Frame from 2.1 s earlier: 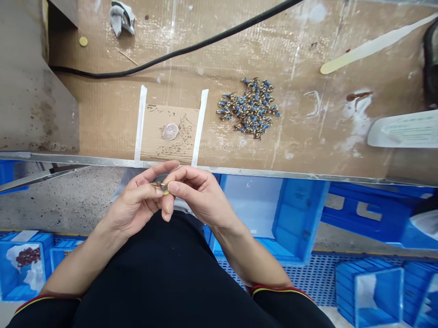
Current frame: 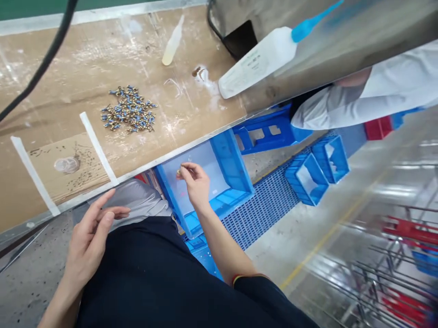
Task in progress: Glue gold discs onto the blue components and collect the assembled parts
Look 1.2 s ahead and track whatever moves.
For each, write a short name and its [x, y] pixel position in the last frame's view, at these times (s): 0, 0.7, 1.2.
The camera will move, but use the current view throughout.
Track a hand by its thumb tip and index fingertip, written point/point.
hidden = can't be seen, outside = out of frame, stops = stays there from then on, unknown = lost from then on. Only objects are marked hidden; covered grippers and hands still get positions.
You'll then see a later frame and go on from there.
left hand: [114, 210]/[113, 192] [112, 213]/[113, 199] [102, 216]/[109, 202]
right hand: [178, 167]/[177, 166] [169, 155]/[169, 157] [186, 151]/[184, 156]

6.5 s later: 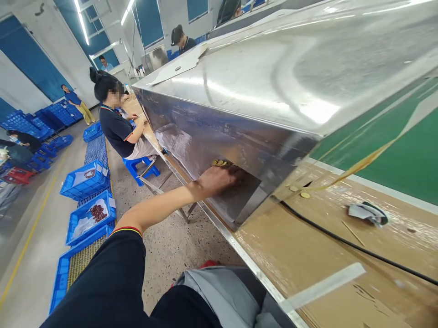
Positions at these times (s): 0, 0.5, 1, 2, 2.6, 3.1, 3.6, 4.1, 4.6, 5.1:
small gold disc: hidden hidden hidden [332, 325] [331, 321] [330, 320] [331, 320] [337, 327] outside outside

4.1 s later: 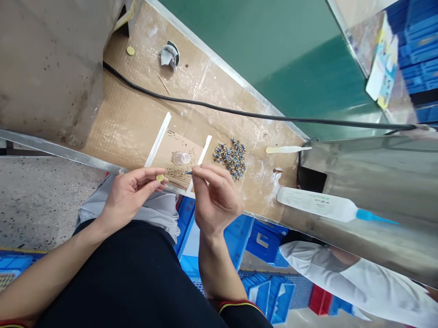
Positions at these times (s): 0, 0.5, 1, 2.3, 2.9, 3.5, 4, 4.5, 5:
small gold disc: [160, 178] [166, 184] [166, 185] [166, 191] [172, 198] [174, 199] [171, 198] [170, 199] [187, 194]
small blue and gold component: [190, 172] [171, 184] [171, 184] [169, 191] [174, 200] [178, 206] [176, 203] [174, 205] [184, 197]
left hand: [165, 181]/[166, 171] [166, 187]/[173, 175] [166, 188]/[175, 178] [166, 192]/[180, 179] [167, 197]/[180, 192] [168, 198]/[188, 189] [167, 199]/[181, 175] [164, 200]/[188, 176] [188, 195]/[181, 169]
right hand: [196, 173]/[192, 170] [178, 187]/[174, 184] [178, 187]/[174, 185] [176, 194]/[171, 192] [176, 210]/[178, 211] [181, 198]/[187, 193] [177, 200]/[184, 195] unknown

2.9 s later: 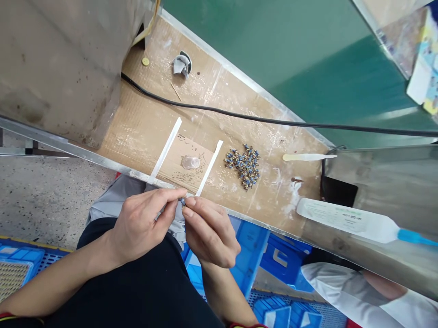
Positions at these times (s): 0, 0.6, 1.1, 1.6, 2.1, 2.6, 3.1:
small gold disc: [181, 200] [183, 201] [180, 200] [179, 200] [196, 197] [246, 225] hidden
small blue and gold component: [183, 202] [186, 208] [184, 205] [182, 207] [193, 199] [242, 226] hidden
left hand: [175, 199]/[189, 194] [177, 200]/[197, 192] [176, 201]/[191, 177] [173, 201]/[197, 179] [197, 198]/[191, 172] [210, 205]/[197, 177] [192, 203]/[182, 178]
right hand: [184, 212]/[187, 212] [190, 200]/[196, 195] [185, 203]/[193, 198] unknown

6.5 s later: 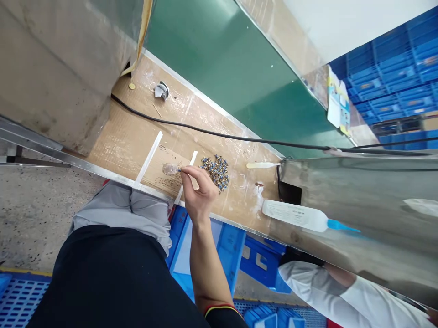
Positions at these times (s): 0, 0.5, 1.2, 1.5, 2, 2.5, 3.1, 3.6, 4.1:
small blue and gold component: [178, 169] [177, 171] [174, 171] [176, 173] [178, 171] [179, 172] [175, 192] [185, 189] [165, 197]
small gold disc: hidden hidden [109, 209] [108, 209] [109, 207] [131, 196] [148, 198] [152, 198] [156, 199]
right hand: [184, 172]/[180, 170] [184, 173]/[178, 170] [180, 175]/[174, 172] [182, 173]/[177, 172] [184, 173]/[178, 170] [186, 174]/[180, 171] [180, 191]/[179, 190] [185, 189]/[186, 185] [172, 201]/[170, 198]

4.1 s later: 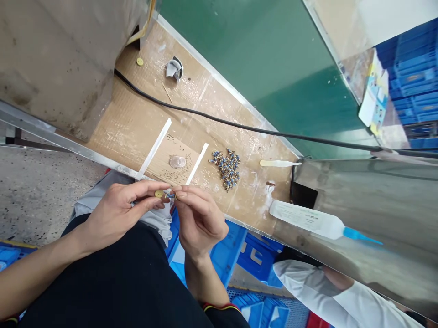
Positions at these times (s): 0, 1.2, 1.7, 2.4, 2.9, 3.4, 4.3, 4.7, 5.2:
small blue and gold component: [170, 193] [162, 196] [161, 198] [161, 206] [164, 206] [168, 212] [214, 219] hidden hidden
small gold disc: [159, 194] [157, 195] hidden hidden [161, 202] [165, 210] [210, 218] hidden hidden
left hand: [165, 197]/[172, 188] [157, 200]/[170, 184] [156, 203]/[171, 188] [155, 203]/[168, 201] [156, 200]/[173, 192] [156, 204]/[186, 185] [179, 204]/[175, 178] [185, 208]/[177, 179] [176, 204]/[170, 178]
right hand: [177, 197]/[176, 196] [167, 201]/[165, 199] [167, 207]/[165, 205] unknown

